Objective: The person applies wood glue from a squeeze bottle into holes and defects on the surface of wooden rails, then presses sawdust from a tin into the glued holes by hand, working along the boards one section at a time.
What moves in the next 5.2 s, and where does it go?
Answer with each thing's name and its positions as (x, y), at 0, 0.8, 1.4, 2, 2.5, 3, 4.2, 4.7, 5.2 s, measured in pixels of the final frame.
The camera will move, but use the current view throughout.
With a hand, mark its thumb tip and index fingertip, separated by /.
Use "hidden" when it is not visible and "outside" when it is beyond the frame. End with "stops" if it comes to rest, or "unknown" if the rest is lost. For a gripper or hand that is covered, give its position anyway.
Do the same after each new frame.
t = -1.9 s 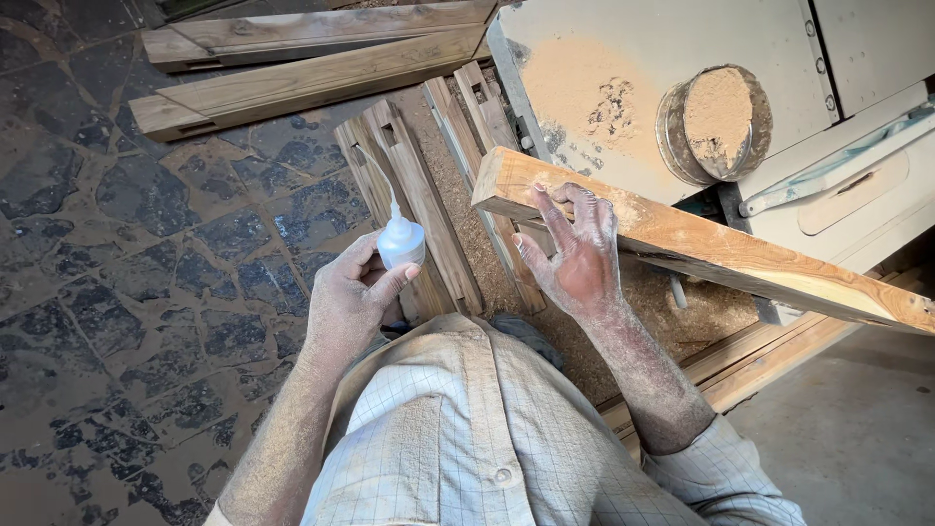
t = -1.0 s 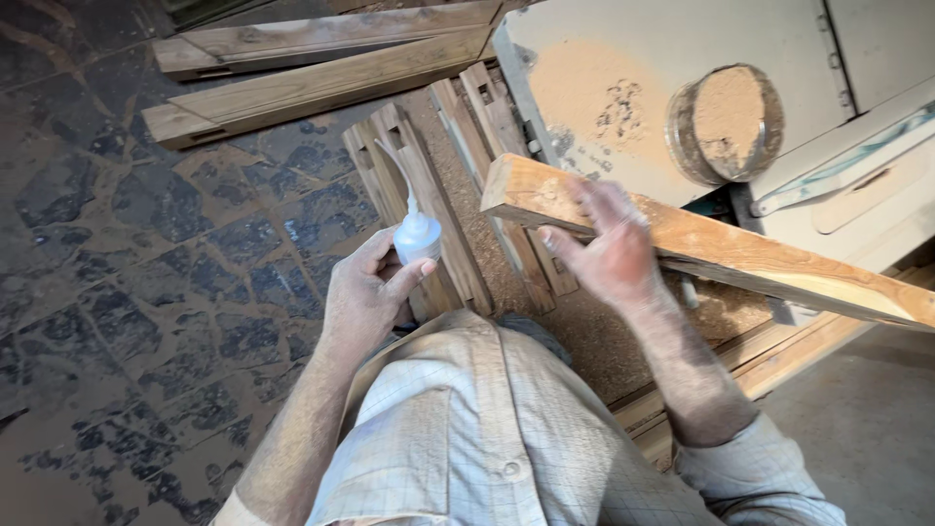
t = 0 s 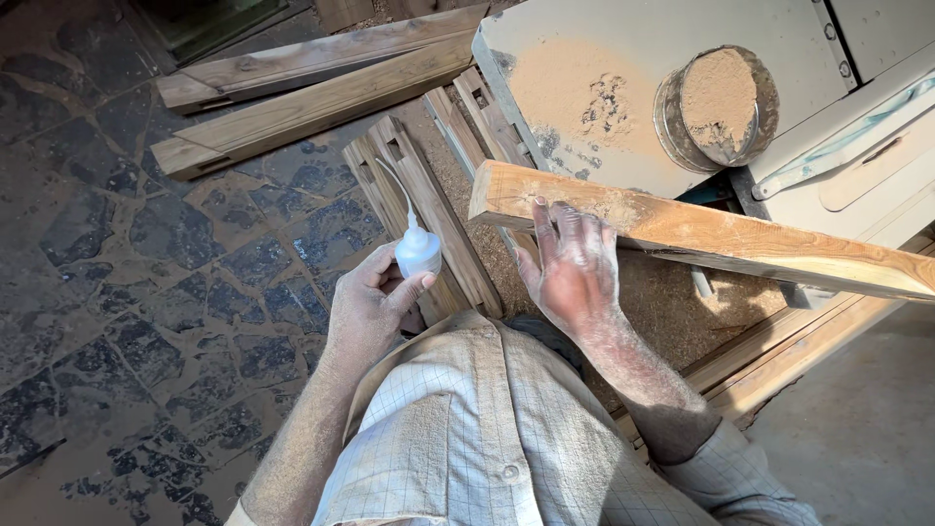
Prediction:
small white squeeze glue bottle with long nozzle: (418, 251) (431, 264) (427, 272) (445, 275) (440, 312) (431, 334) (367, 245) (389, 238) (416, 235)
left hand: (432, 278)/(420, 246) (447, 291)/(430, 255) (446, 298)/(426, 265) (457, 302)/(445, 266) (453, 340)/(440, 307) (443, 361)/(433, 324) (371, 280)/(373, 242) (390, 270)/(393, 235) (415, 265)/(421, 234)
right hand: (521, 255)/(540, 202) (619, 115)/(623, 103) (587, 159)/(587, 167) (578, 218)/(558, 184) (568, 211)/(564, 160) (548, 230)/(549, 181) (562, 234)/(559, 190) (552, 230)/(537, 189) (625, 266)/(617, 262)

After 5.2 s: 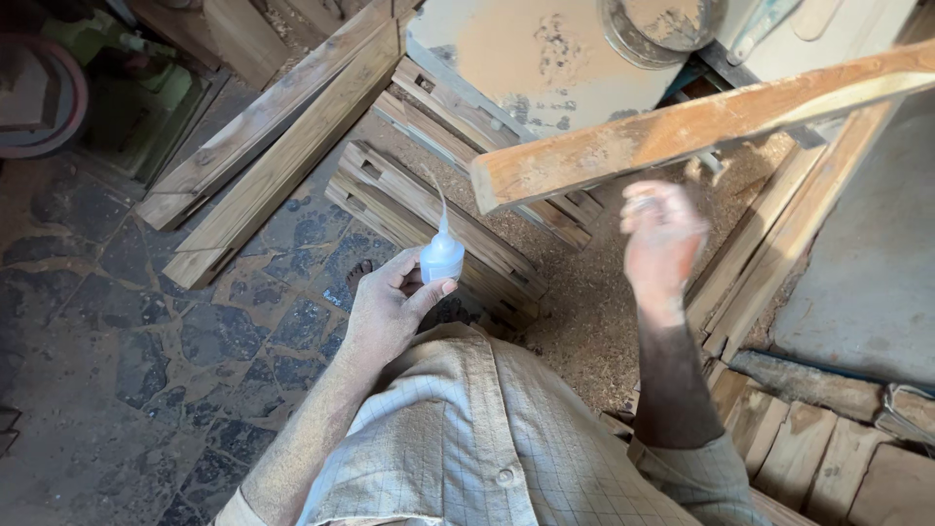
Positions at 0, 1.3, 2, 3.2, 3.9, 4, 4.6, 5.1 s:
small white squeeze glue bottle with long nozzle: (441, 257) (631, 256) (637, 248) stops
left hand: (453, 285)/(445, 254) (446, 301)/(449, 289) (446, 301)/(447, 288) (452, 303)/(451, 291) stops
right hand: (638, 195)/(629, 193) (630, 271)/(641, 240) (628, 257)/(645, 229) (630, 253)/(646, 226) stops

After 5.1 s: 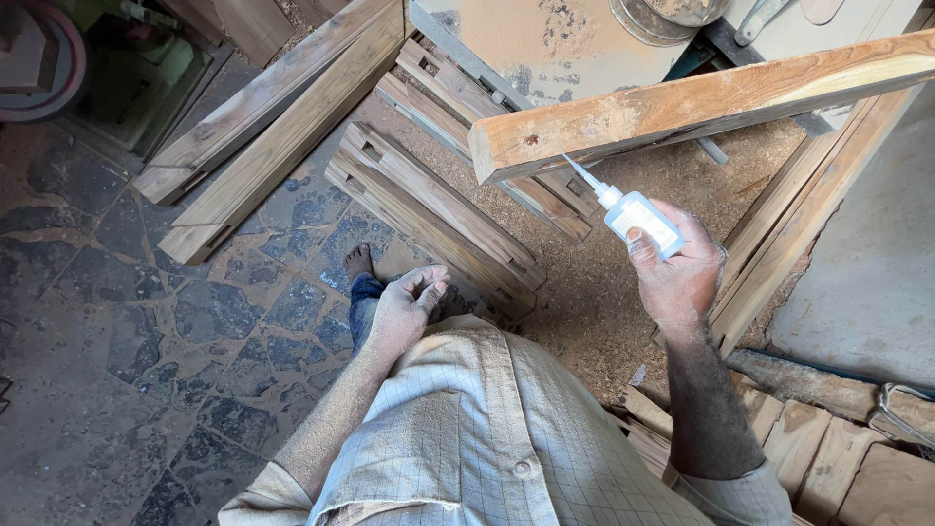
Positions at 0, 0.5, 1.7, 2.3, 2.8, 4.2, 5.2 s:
small white squeeze glue bottle with long nozzle: (640, 225) (642, 224) (496, 255) (384, 223) (320, 251) (335, 204) (332, 209)
left hand: (443, 285)/(443, 273) (445, 285)/(445, 274) (498, 291)/(491, 244) (404, 244)/(390, 216) (344, 264)/(328, 245) (355, 225)/(338, 193) (346, 228)/(340, 205)
right hand: (628, 228)/(649, 202) (630, 228)/(650, 201) (499, 277)/(502, 244) (580, 62)/(579, 76) (535, 26)/(544, 20) (582, 140)/(567, 135) (563, 165)/(551, 145)

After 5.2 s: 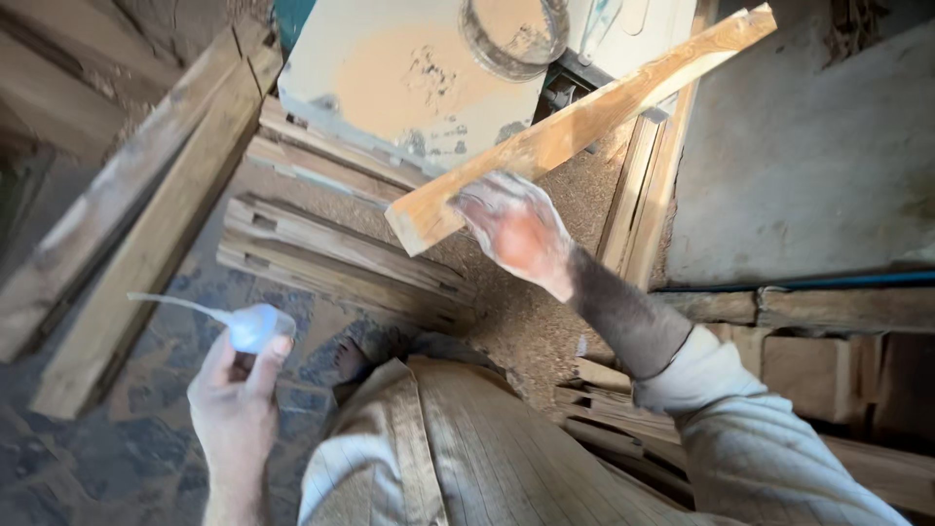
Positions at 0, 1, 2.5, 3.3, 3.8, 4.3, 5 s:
small white squeeze glue bottle with long nozzle: (259, 327) (320, 288) (342, 372) (351, 427) (344, 331) (616, 151) (640, 105)
left hand: (281, 342)/(265, 319) (347, 297)/(333, 284) (370, 368)/(342, 360) (373, 417)/(352, 415) (360, 303)/(335, 305) (631, 152)/(603, 141) (664, 109)/(629, 104)
right hand: (474, 217)/(457, 203) (514, 305)/(512, 297) (496, 217)/(482, 165) (398, 82)/(394, 79) (640, 43)/(629, 37) (720, 32)/(714, 26) (718, 30)/(709, 23)

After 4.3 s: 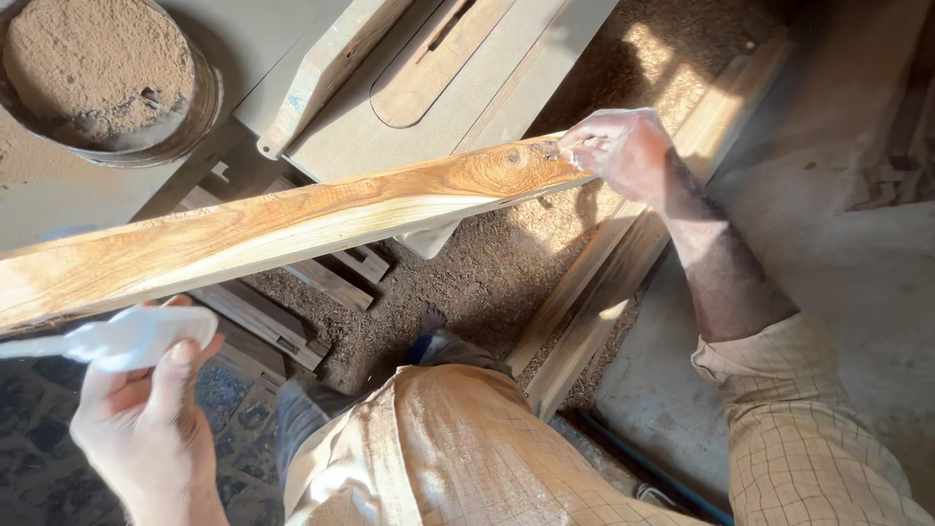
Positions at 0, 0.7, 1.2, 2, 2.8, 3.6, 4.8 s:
small white squeeze glue bottle with long nozzle: (150, 336) (282, 259) (266, 263) (267, 295) (300, 269) (338, 240) (324, 266)
left hand: (187, 343)/(152, 311) (318, 276)/(287, 249) (300, 282)/(272, 253) (297, 313)/(272, 283) (333, 276)/(301, 252) (375, 250)/(338, 227) (359, 273)/(321, 253)
right hand: (573, 158)/(568, 147) (563, 155)/(544, 143) (558, 153)/(558, 143) (557, 157)/(564, 146) (548, 237)/(560, 157) (554, 245)/(542, 176) (519, 240)/(537, 171)

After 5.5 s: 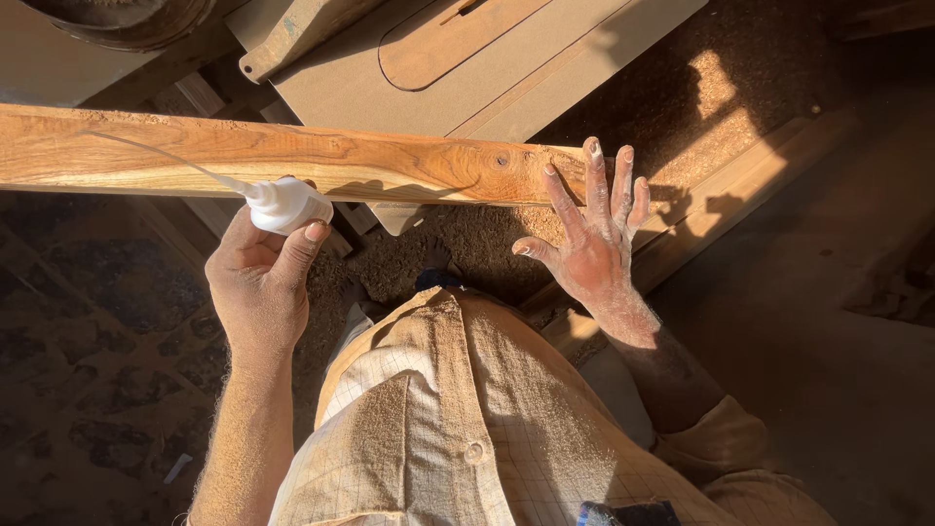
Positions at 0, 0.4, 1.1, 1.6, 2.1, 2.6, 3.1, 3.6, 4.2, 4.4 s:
small white squeeze glue bottle with long nozzle: (288, 205) (295, 204) (439, 217) (585, 268) (615, 273) (629, 272) (635, 269) stops
left hand: (324, 228)/(293, 190) (329, 228)/(298, 191) (447, 250)/(442, 205) (552, 304)/(575, 241) (308, 109)/(281, 82) (328, 122)/(301, 109) stops
right hand: (519, 245)/(548, 167) (512, 235)/(551, 152) (540, 274)/(563, 217) (578, 278)/(581, 247) (606, 279)/(619, 255) (617, 275)/(629, 253) (622, 273)/(636, 250) stops

